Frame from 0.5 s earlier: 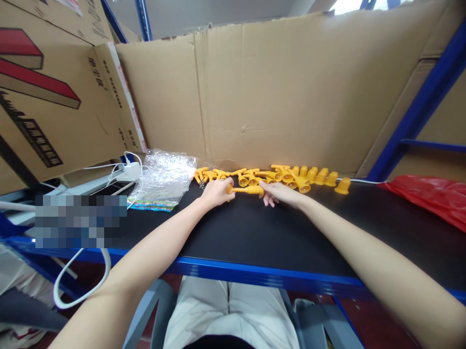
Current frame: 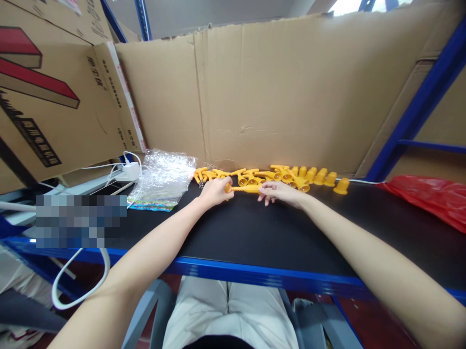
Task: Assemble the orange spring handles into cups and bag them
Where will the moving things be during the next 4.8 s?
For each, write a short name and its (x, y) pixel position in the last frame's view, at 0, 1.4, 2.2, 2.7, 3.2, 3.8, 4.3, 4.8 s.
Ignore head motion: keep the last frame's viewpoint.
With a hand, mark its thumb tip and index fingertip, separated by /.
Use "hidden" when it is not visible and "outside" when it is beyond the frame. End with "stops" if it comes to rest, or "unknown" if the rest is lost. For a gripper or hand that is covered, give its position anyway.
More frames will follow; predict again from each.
orange handle and cup assembly: (245, 189) (246, 191) (246, 190) (246, 190) (246, 189) (246, 187) (277, 161) (286, 169)
left hand: (231, 192)/(231, 186) (232, 193)/(231, 186) (232, 193)/(232, 186) (233, 192)/(233, 185) (233, 192)/(233, 185) (235, 192)/(234, 181) (235, 192)/(238, 179) (234, 192)/(237, 183)
right hand: (259, 190)/(258, 193) (258, 191)/(256, 192) (258, 190)/(256, 194) (257, 188)/(256, 194) (258, 188)/(257, 194) (258, 184)/(257, 191) (285, 162)/(288, 160) (286, 174)/(290, 164)

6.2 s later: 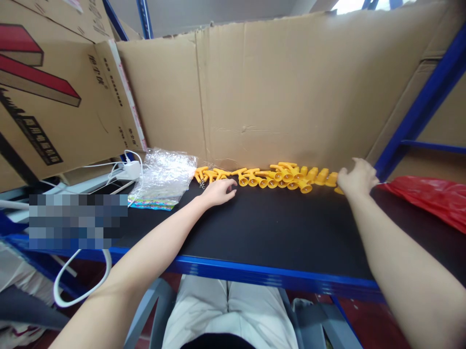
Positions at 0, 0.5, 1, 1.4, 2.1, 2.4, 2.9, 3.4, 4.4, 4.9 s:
orange plastic cup: (340, 187) (316, 189) (288, 192) (264, 195) (260, 194) (259, 194) (259, 194) (259, 194) (255, 194) (252, 197)
orange T-shaped handle: hidden hidden hidden hidden hidden hidden (204, 172) (226, 182) (243, 187) (240, 189)
left hand: (235, 192)/(237, 187) (231, 189)/(234, 186) (211, 190)/(219, 187) (216, 187)/(219, 184) (214, 182)/(219, 182) (214, 188)/(221, 185) (213, 173)/(217, 172) (218, 167)/(222, 166) (243, 181)/(240, 181) (240, 186)/(241, 178)
right hand: (342, 168)/(350, 159) (338, 187)/(346, 180) unknown

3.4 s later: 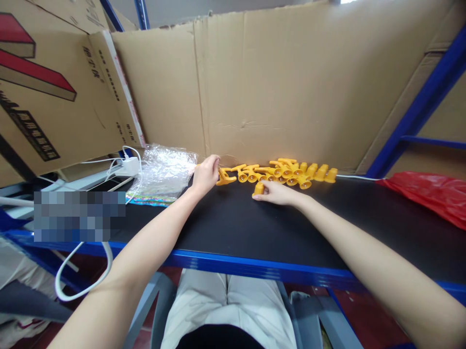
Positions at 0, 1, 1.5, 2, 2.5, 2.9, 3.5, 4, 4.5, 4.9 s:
orange T-shaped handle: (225, 178) (242, 183) (240, 185) (231, 178) (232, 187) stops
small metal spring: hidden hidden hidden (251, 178) (247, 188) (247, 187) (248, 186) hidden hidden hidden
left hand: (217, 163)/(221, 162) (242, 177)/(239, 177) (239, 183)/(241, 174) (233, 180)/(236, 180) (229, 189)/(231, 188) (233, 189)/(236, 187) (234, 188)/(235, 187) (237, 190)/(238, 189) (234, 189)/(235, 187) (232, 189)/(235, 185)
right hand: (255, 198)/(261, 195) (251, 196)/(252, 192) (249, 199)/(246, 194) (254, 194)/(253, 190) (264, 195)/(265, 192) (258, 194)/(255, 189) (261, 191)/(258, 186) (255, 190)/(248, 183) (258, 187)/(258, 182) (256, 187)/(256, 180)

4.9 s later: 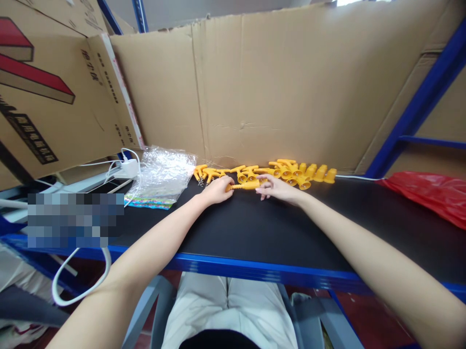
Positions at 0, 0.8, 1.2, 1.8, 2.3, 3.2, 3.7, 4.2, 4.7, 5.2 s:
orange plastic cup: (251, 185) (251, 186) (251, 188) (250, 187) (252, 189) (269, 165) (283, 170) (272, 162) hidden hidden
orange T-shaped handle: (234, 187) (233, 187) (233, 188) (233, 187) (235, 188) (250, 159) (276, 162) (264, 153) hidden hidden
left hand: (232, 190)/(235, 187) (230, 191)/(233, 188) (230, 191)/(233, 188) (230, 191)/(233, 188) (231, 192)/(234, 189) (229, 179)/(231, 165) (223, 187)/(223, 175) (223, 188)/(224, 176) unknown
right hand: (256, 188)/(255, 181) (257, 190)/(257, 185) (257, 185)/(262, 194) (255, 190)/(256, 188) (256, 182)/(262, 196) (273, 164)/(275, 164) (280, 173)/(277, 165) (267, 166)/(262, 160) (266, 166)/(265, 159) (313, 167)/(307, 159)

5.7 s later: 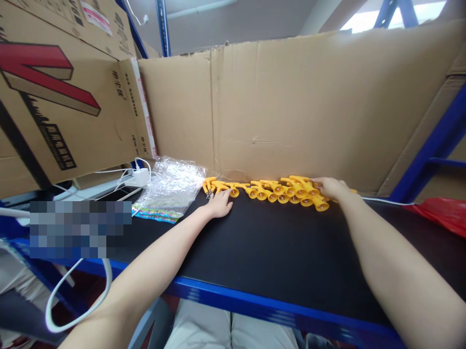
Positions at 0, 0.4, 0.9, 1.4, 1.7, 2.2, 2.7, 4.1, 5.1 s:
orange plastic cup: hidden hidden hidden (324, 184) (322, 180) (285, 206) (277, 201) (262, 204) (260, 204)
small metal spring: hidden hidden hidden hidden hidden hidden (224, 201) (247, 205) hidden
left hand: (232, 203)/(233, 190) (232, 203)/(233, 190) (233, 203)/(232, 189) (233, 203)/(232, 189) (231, 203)/(231, 188) (220, 199)/(229, 187) (221, 199)/(226, 199) (237, 211)/(227, 208) (238, 208)/(236, 204)
right hand: (314, 185)/(310, 182) (309, 184)/(312, 186) (310, 185)/(311, 185) (320, 182)/(325, 181) (323, 174)/(328, 172) (282, 204)/(286, 198) (271, 210)/(278, 209) (265, 209)/(267, 204) (264, 208)/(266, 203)

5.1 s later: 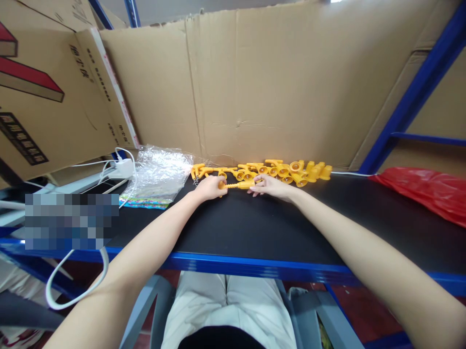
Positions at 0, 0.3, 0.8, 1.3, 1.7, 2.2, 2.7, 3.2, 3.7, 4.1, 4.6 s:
orange plastic cup: (246, 184) (246, 185) (245, 185) (247, 186) (246, 185) (246, 186) (247, 186) (247, 186) (248, 186) (248, 181) (258, 156)
orange T-shaped handle: (228, 185) (228, 186) (228, 185) (229, 187) (228, 186) (229, 187) (229, 186) (229, 186) (230, 185) (230, 181) (242, 149)
left hand: (227, 190)/(225, 187) (228, 190)/(226, 187) (226, 190)/(225, 186) (228, 190)/(226, 186) (227, 190)/(225, 186) (228, 190)/(227, 186) (228, 190)/(227, 186) (227, 190)/(227, 185) (228, 189)/(228, 184) (227, 185)/(230, 172) (212, 184)/(211, 174)
right hand: (250, 188)/(252, 183) (251, 180)/(255, 191) (251, 187)/(251, 187) (251, 179)/(255, 191) (251, 184)/(253, 187) (252, 180)/(257, 190) (251, 179)/(254, 191) (251, 181)/(254, 191) (253, 182)/(255, 188) (254, 181)/(255, 179) (257, 161)/(260, 153)

